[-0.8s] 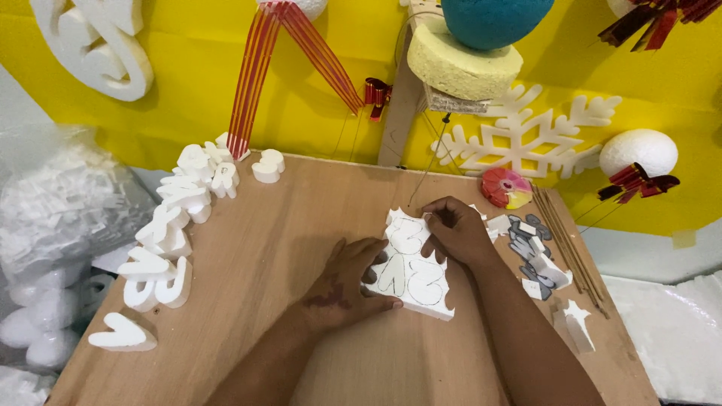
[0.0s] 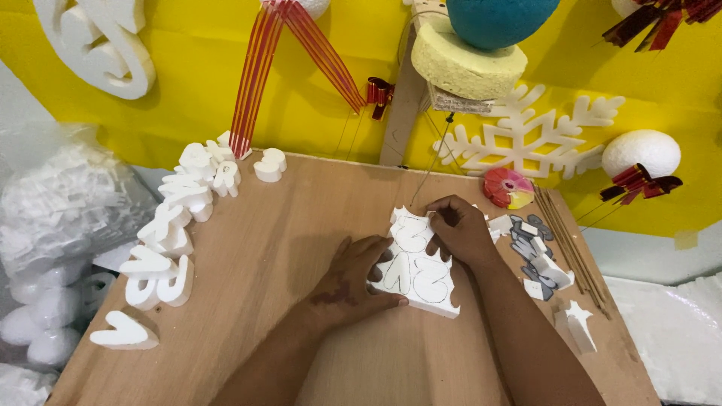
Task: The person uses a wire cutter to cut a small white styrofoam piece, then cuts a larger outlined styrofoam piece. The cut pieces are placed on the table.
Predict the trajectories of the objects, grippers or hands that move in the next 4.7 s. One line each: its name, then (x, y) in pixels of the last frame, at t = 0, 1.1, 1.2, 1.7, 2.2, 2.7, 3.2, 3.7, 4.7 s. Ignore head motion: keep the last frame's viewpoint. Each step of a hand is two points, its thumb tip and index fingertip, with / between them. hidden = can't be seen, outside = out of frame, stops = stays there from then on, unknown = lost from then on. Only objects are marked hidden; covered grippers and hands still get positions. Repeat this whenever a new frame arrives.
right hand: (433, 222)/(427, 212) (437, 218)/(426, 210) (437, 216)/(424, 210) (437, 217)/(423, 215) (436, 219)/(424, 217) (438, 220)/(425, 219) (440, 219)/(426, 219) (440, 220)/(426, 223) (441, 221)/(433, 227)

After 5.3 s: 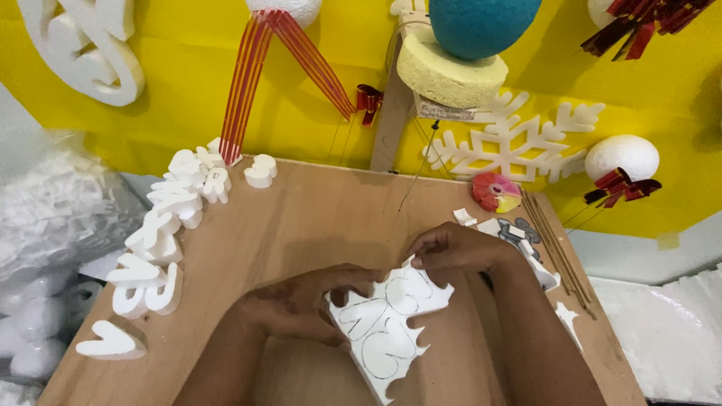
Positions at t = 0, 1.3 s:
white styrofoam piece with drawn outlines: (385, 319) (372, 327)
left hand: (341, 344)/(377, 281) (348, 312)/(344, 298)

